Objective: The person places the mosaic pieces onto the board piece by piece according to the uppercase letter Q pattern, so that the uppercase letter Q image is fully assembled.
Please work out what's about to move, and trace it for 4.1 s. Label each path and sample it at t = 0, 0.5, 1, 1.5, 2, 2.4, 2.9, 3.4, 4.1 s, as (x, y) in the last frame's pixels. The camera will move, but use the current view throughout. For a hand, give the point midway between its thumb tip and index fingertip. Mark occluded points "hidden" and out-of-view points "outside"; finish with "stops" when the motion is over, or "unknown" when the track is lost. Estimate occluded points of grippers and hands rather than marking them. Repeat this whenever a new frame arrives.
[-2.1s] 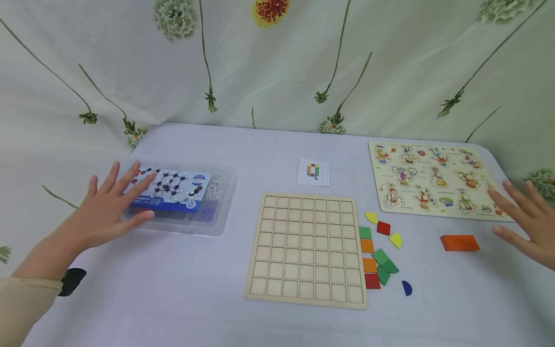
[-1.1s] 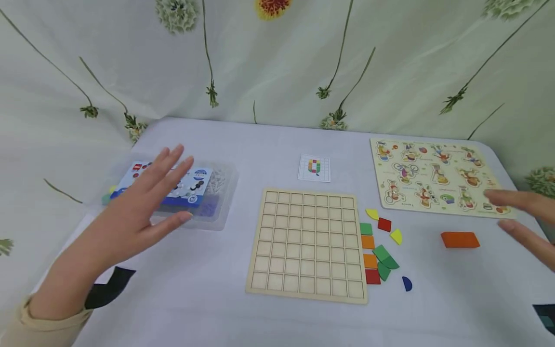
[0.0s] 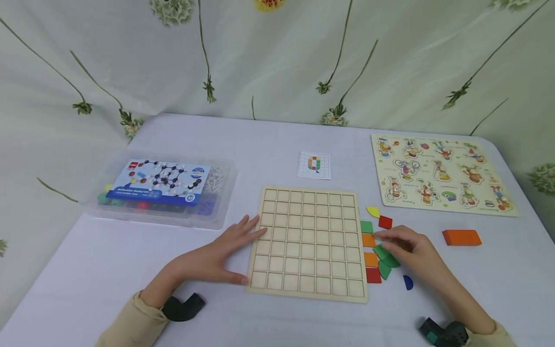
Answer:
orange square tile: (369, 240) (368, 240) (372, 241) (363, 222) (310, 205) (295, 215) (294, 221) stops
right hand: (367, 239) (360, 240) (365, 241) (355, 217) (303, 201) (287, 212) (287, 218) (319, 205) (360, 252)

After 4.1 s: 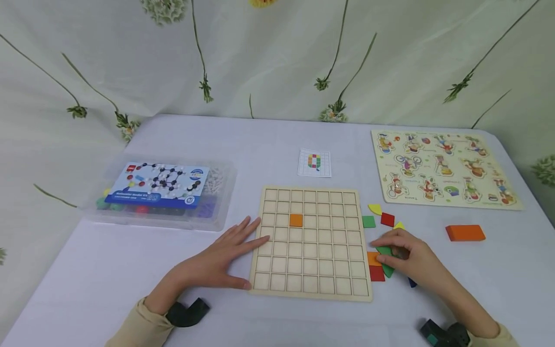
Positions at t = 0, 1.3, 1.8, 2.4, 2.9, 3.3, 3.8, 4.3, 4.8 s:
orange square tile: (374, 258) (362, 240) (301, 224) (295, 235) stops
green quarter-circle tile: (397, 261) (397, 261) (397, 261) (397, 261) (397, 261) (397, 261) (397, 261) (400, 262) (379, 237)
right hand: (362, 251) (352, 237) (296, 221) (287, 230) (309, 218) (375, 216) (386, 256) (390, 262) (363, 235)

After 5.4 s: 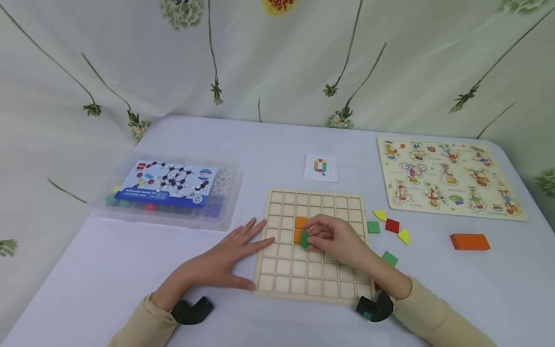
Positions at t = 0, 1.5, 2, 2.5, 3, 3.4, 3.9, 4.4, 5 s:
green quarter-circle tile: (305, 239) (300, 251) stops
green square tile: (389, 258) (389, 258) (389, 258) (389, 258) (395, 260) (367, 227) (331, 233) (330, 239) (330, 238)
right hand: (295, 237) (293, 245) (379, 231) (375, 258) (381, 259) (360, 225) (323, 230) (321, 234) (373, 251)

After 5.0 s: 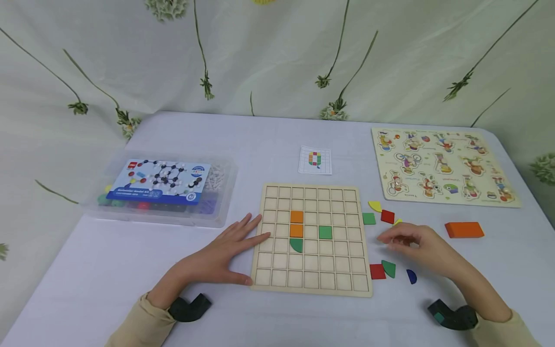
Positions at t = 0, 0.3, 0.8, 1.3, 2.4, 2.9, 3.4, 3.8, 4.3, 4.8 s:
green quarter-circle tile: (388, 268) (388, 268) (387, 264) (391, 269) (325, 245) stops
red square tile: (377, 272) (377, 272) (377, 272) (377, 272) (377, 272) (377, 272) (377, 272) (377, 279) (381, 267) (358, 240)
right hand: (369, 244) (371, 270) (375, 269) (379, 269) (317, 243) (317, 245) (347, 246) (362, 276) (368, 270) (351, 237)

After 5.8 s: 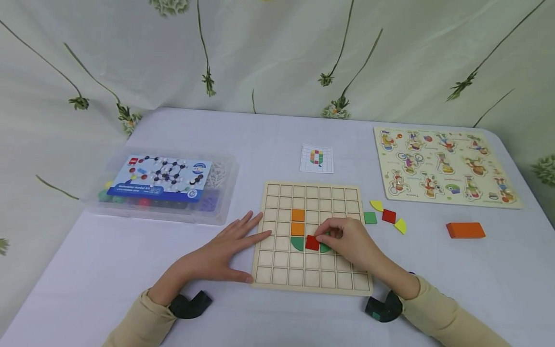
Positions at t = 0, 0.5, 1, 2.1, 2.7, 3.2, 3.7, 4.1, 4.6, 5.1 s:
yellow quarter-circle tile: (401, 226) (401, 226) hidden (396, 224) (400, 227) (362, 207) (326, 201) (325, 203) stops
right hand: (305, 239) (304, 242) (350, 229) (384, 224) (388, 225) (351, 201) (315, 196) (314, 199) (342, 193) (375, 216)

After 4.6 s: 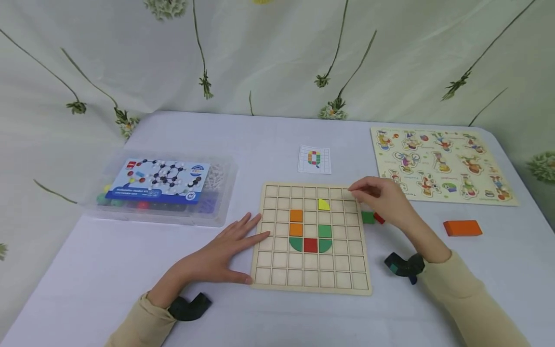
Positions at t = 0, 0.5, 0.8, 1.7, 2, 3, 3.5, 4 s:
red square tile: (380, 219) (382, 216) (381, 216) (364, 199) (317, 195) (310, 205) stops
right hand: (340, 193) (373, 215) (374, 216) (357, 197) (314, 192) (328, 192) (359, 217) (359, 221)

